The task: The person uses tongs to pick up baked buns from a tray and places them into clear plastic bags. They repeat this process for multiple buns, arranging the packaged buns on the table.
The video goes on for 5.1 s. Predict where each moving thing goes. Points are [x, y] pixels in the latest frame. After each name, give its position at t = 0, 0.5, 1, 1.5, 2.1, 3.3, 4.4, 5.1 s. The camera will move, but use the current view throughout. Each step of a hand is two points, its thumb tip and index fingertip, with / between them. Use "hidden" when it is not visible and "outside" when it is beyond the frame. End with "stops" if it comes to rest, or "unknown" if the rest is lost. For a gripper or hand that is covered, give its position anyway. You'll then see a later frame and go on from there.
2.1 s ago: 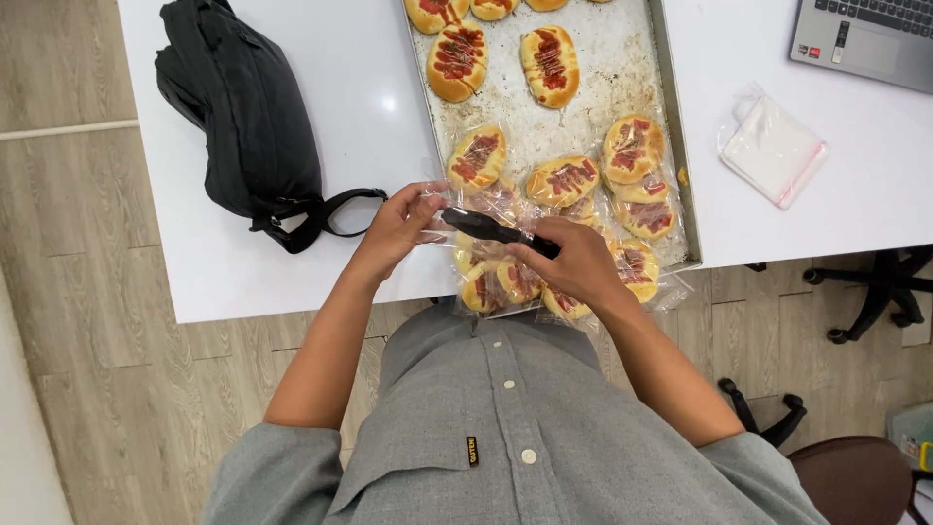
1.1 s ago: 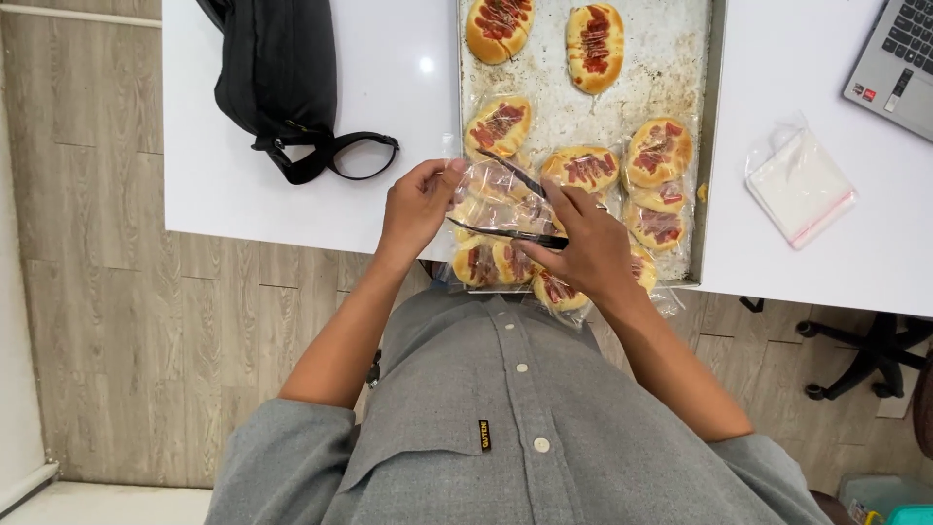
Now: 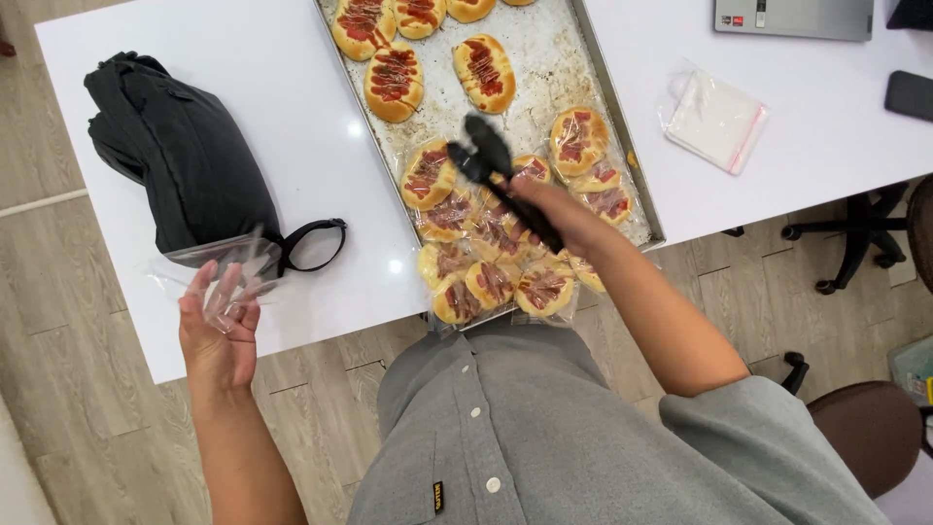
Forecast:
black tongs: [507, 182] [515, 97] [511, 130] [524, 239] [520, 257] [576, 100] [448, 81] [447, 111]
clear plastic bag: [219, 271] [317, 296] [367, 241] [343, 153] [373, 173] [212, 286] [276, 347] [287, 357]
oval bun with red sauce: [484, 73] [472, 64] [457, 112] [455, 228] [460, 227] [486, 83] stops
left hand: [178, 297]/[208, 268] [277, 319]/[302, 284] [310, 250]/[326, 227] [313, 152]/[327, 129] [324, 152]/[364, 152] [132, 303]/[209, 263] [211, 359]/[269, 320] [218, 366]/[279, 327]
right hand: [511, 179]/[497, 191] [508, 87]/[511, 109] [525, 141]/[521, 134] [529, 254]/[518, 232] [523, 276]/[517, 253] [571, 102]/[598, 120] [448, 81]/[464, 87] [441, 105]/[458, 111]

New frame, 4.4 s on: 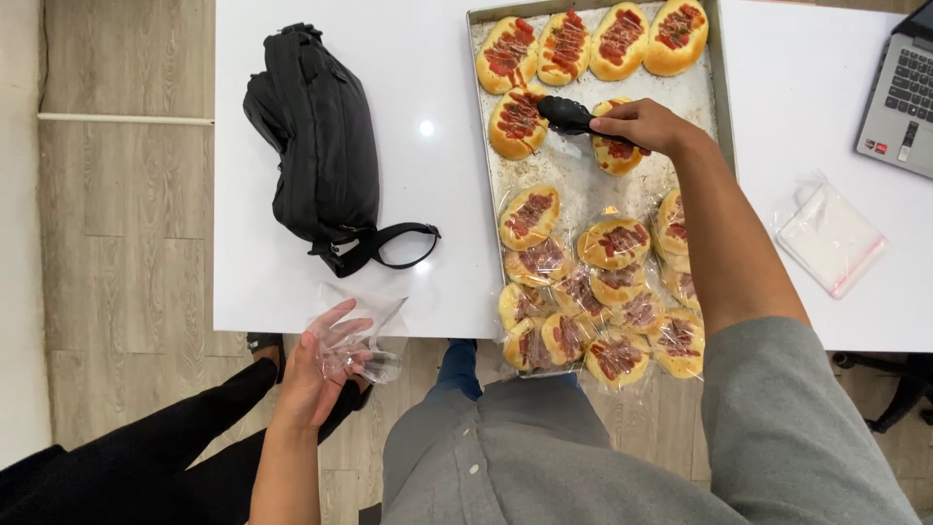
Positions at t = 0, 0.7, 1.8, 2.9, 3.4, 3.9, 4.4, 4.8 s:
black tongs: [586, 124] [573, 150] [605, 150] [607, 204] [538, 163] [621, 185] [599, 343] [711, 351]
clear plastic bag: [357, 335] [357, 345] [331, 342] [356, 330] [348, 341] [370, 311] [579, 322] [677, 346]
oval bun with red sauce: [518, 124] [518, 124] [518, 124] [518, 124] [505, 131] [550, 155] stops
left hand: [304, 332]/[352, 305] [298, 337]/[353, 313] [276, 338]/[335, 307] [295, 315]/[356, 292] [295, 332]/[351, 308] [308, 299]/[353, 275] [560, 334]/[561, 272] [677, 326]/[652, 308]
right hand: [590, 125]/[596, 132] [572, 144]/[581, 153] [588, 165]/[612, 152] [601, 212]/[614, 206] [529, 149]/[533, 170] [630, 209]/[643, 194] [613, 371]/[613, 338] [717, 364]/[728, 340]

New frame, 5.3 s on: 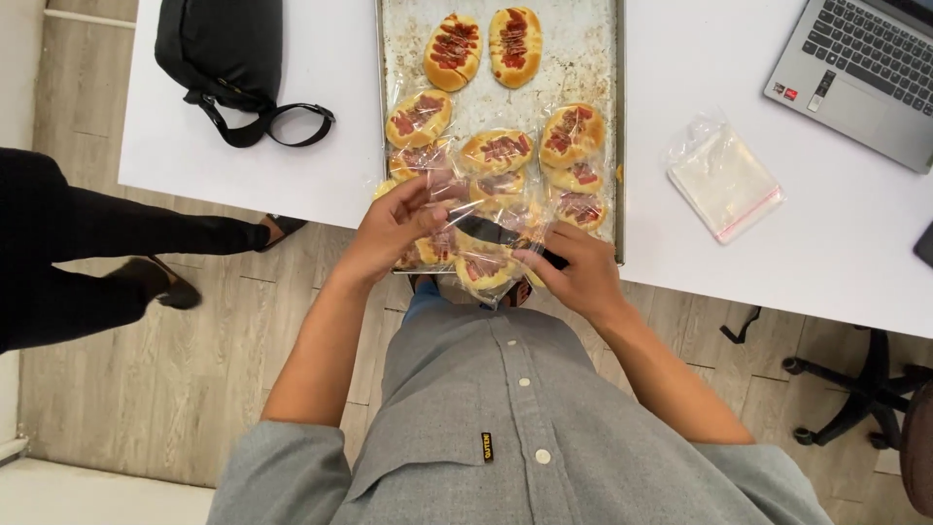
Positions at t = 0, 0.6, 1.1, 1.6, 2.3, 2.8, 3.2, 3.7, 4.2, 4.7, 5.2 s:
black tongs: [513, 239] [420, 175] [532, 99] [500, 75] [532, 185] [604, 195] [567, 197] [469, 167] [459, 142] [491, 152] [585, 179]
clear plastic bag: [481, 222] [397, 163] [283, 123] [245, 156] [427, 142] [497, 151] [495, 141] [405, 65] [435, 48] [476, 61] [561, 103]
oval bun with red sauce: [515, 47] [515, 47] [515, 47] [486, 45] [466, 180] [511, 168] [505, 164] [429, 133] [451, 101] [484, 103] [560, 120]
left hand: [448, 210]/[447, 171] [340, 152]/[357, 123] [207, 99]/[271, 106] [163, 141]/[236, 142] [393, 77]/[431, 103] [479, 129]/[495, 97] [488, 124]/[499, 94] outside [352, 39]/outside [417, 94]/[426, 70] [503, 89]/[487, 60]
right hand: [519, 252]/[533, 255] [427, 190]/[440, 176] [530, 74]/[529, 109] [487, 63]/[504, 78] [539, 205]/[533, 179] [609, 209]/[609, 182] [572, 213]/[575, 189] [469, 188]/[474, 166] [458, 168]/[467, 154] [491, 170]/[499, 160] [585, 192]/[587, 181]

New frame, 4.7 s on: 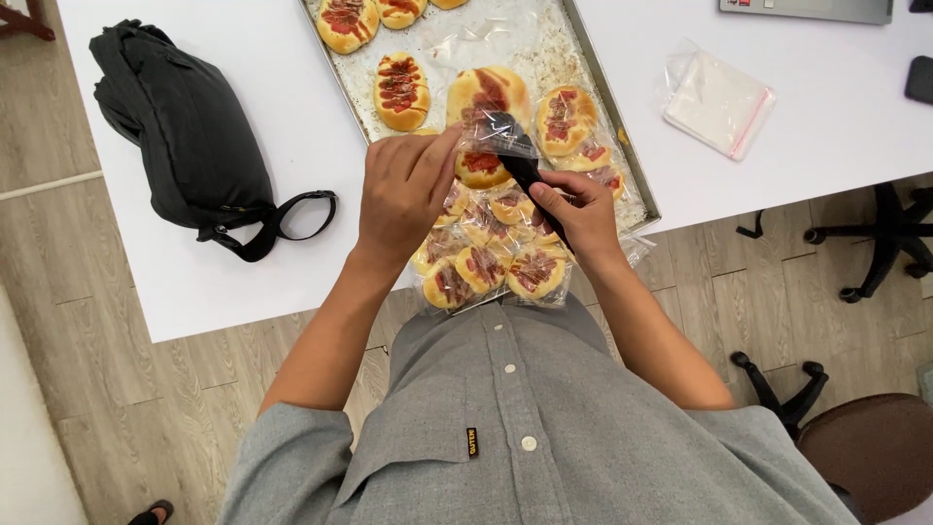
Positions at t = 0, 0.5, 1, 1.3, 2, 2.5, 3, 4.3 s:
black tongs: [525, 172] [626, 162] [622, 173] [629, 158] [581, 188] [514, 204] [492, 207] [741, 179]
clear plastic bag: [481, 95] [569, 100] [559, 140] [578, 125] [538, 136] [483, 147] [458, 155] [559, 69]
oval bun with red sauce: [488, 127] [578, 113] [568, 154] [584, 135] [537, 140] [483, 149] [456, 155] [559, 71]
left hand: [454, 151]/[461, 127] [546, 117]/[511, 94] [574, 128]/[551, 118] [600, 162]/[579, 180] [538, 184]/[536, 152] [474, 210]/[469, 178] [488, 237]/[483, 224] [526, 54]/[485, 56]
right hand: [534, 188]/[534, 176] [631, 174]/[626, 162] [638, 192]/[634, 174] [644, 176]/[638, 166] [584, 185]/[577, 189] [516, 203]/[513, 209] [494, 204]/[491, 212] [757, 181]/[738, 194]

